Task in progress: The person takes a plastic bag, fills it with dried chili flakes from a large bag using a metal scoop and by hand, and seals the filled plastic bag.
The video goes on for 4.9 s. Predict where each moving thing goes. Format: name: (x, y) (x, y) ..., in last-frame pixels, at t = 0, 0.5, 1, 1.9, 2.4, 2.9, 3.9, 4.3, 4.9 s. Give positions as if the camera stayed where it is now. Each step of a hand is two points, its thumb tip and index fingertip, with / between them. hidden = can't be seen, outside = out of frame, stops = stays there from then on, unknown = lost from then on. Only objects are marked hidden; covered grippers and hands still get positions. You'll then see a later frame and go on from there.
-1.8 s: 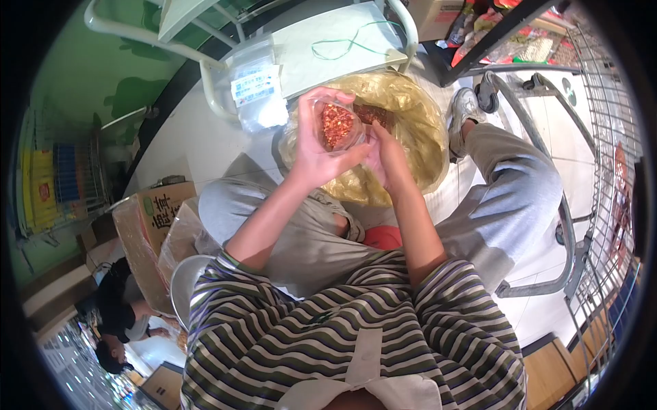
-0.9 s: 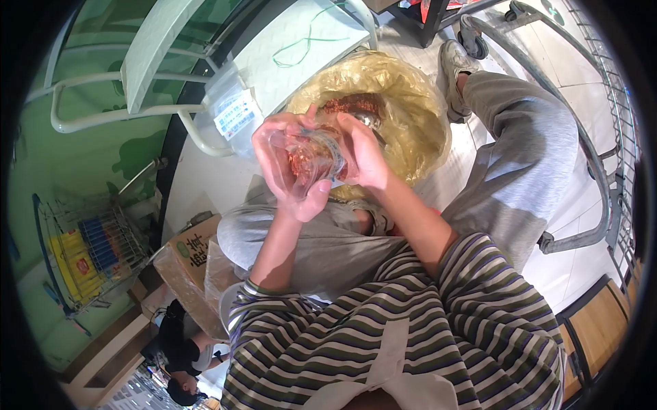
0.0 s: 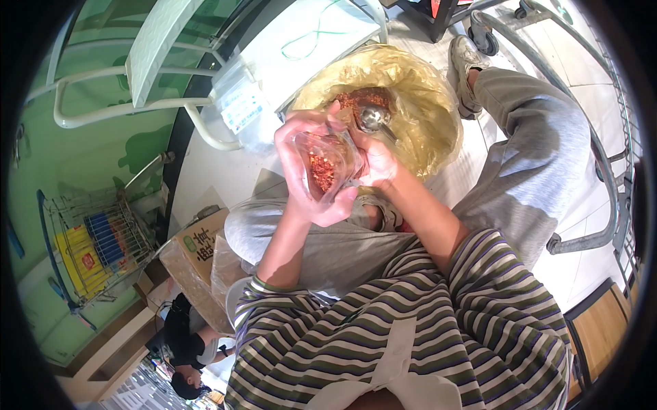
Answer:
clear plastic bag of chili flakes: (327, 165) (341, 150) (363, 128) (328, 150) (343, 182) (339, 210) (266, 186) (269, 186) (272, 199)
left hand: (356, 190)/(311, 121) (360, 178)/(315, 113) (371, 167)/(325, 119) (322, 188)/(272, 154) (336, 207)/(286, 170) (349, 215)/(296, 180) (255, 227)/(221, 151) (257, 221)/(217, 148) (263, 257)/(233, 157)
right hand: (352, 129)/(322, 131) (355, 106)/(327, 113) (355, 118)/(339, 113) (335, 133)/(323, 132) (333, 138)/(322, 137) (323, 141)/(313, 142) (310, 145)/(306, 137) (313, 141)/(309, 136) (307, 184)/(303, 167)

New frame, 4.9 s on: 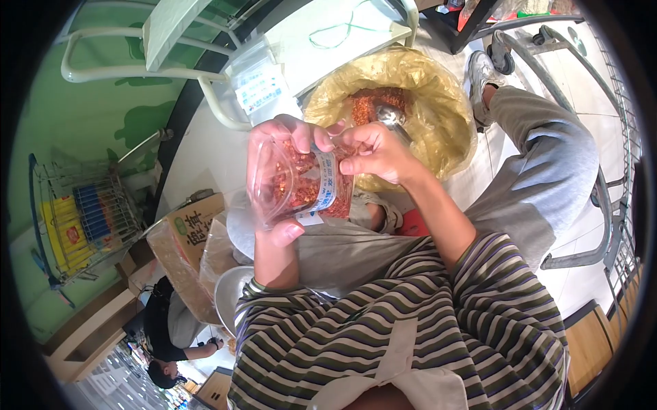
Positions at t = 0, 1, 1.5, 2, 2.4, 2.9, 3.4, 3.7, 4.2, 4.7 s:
clear plastic bag of chili flakes: (306, 180) (317, 181) (315, 180) (320, 142) (324, 114) (330, 109) (340, 101) (352, 86) (361, 83) (359, 90)
left hand: (299, 242)/(282, 125) (304, 245)/(314, 120) (308, 227)/(296, 121) (316, 199)/(290, 80) (351, 150)/(335, 113) (355, 144)/(341, 116) (345, 146)/(340, 129) (329, 127)/(320, 131) (332, 131)/(326, 136) (323, 128)/(325, 127)
right hand: (338, 171)/(332, 154) (348, 155)/(340, 161) (349, 152)/(341, 157) (361, 122)/(354, 122) (382, 106)/(373, 104) (385, 103)/(376, 99) (393, 96)/(384, 92) (408, 89)/(400, 87) (417, 85)/(408, 80) (402, 90)/(396, 84)

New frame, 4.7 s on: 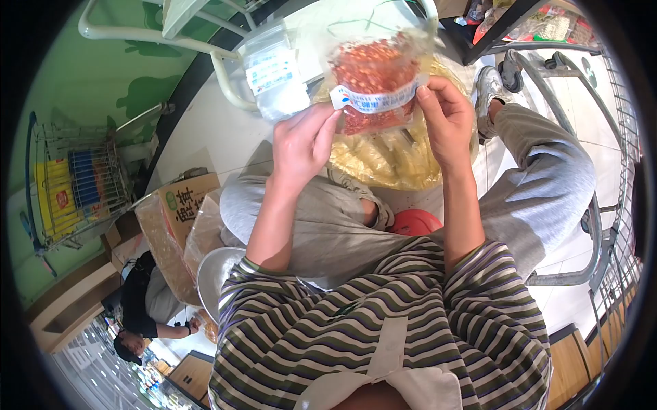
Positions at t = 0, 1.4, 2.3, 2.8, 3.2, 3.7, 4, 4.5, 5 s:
clear plastic bag of chili flakes: (377, 81) (375, 80) (379, 80) (379, 78) (380, 77) (385, 60) (388, 50) (390, 46) (393, 46)
left hand: (335, 113)/(337, 112) (332, 109)/(331, 113) (337, 104)/(338, 106) (338, 105)/(338, 106) (334, 104)/(333, 104) (345, 84)/(347, 84) (352, 71)/(349, 74) (358, 66)/(355, 68) (358, 65)/(358, 64)
right hand: (418, 87)/(412, 81) (417, 93)/(415, 82) (419, 99)/(416, 89) (418, 94)/(415, 84) (420, 91)/(415, 81) (427, 68)/(430, 63) (424, 60)/(427, 65) (426, 49)/(426, 57) (430, 48)/(429, 52)

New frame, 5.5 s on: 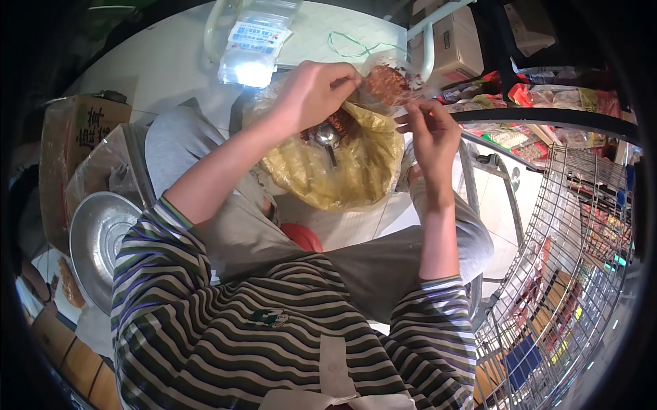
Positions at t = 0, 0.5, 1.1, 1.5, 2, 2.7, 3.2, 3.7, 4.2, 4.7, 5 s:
clear plastic bag of chili flakes: (388, 85) (383, 89) (387, 83) (384, 82) (379, 88) stops

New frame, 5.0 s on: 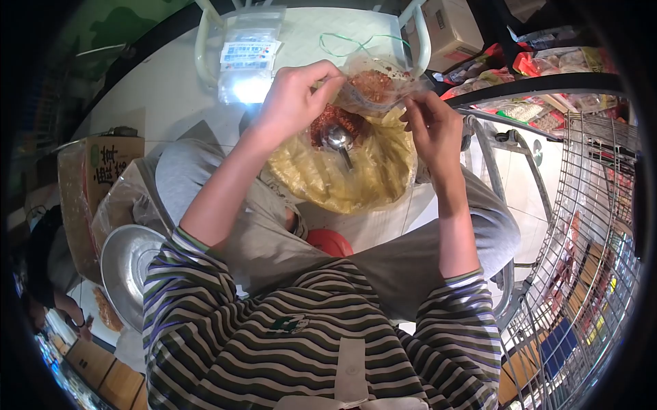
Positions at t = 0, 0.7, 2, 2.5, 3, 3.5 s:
clear plastic bag of chili flakes: (374, 87) (395, 145) (373, 136) (372, 131) (369, 124) (360, 112)
left hand: (338, 82)/(336, 82) (352, 216)/(399, 117) (373, 188)/(377, 98) (373, 178)/(375, 97) (363, 159)/(358, 85) (359, 142)/(343, 73)
right hand: (410, 101)/(412, 103) (417, 131)/(412, 130) (415, 124)/(409, 108) (451, 108)/(417, 104) (439, 107)/(403, 106) (418, 116)/(390, 105)

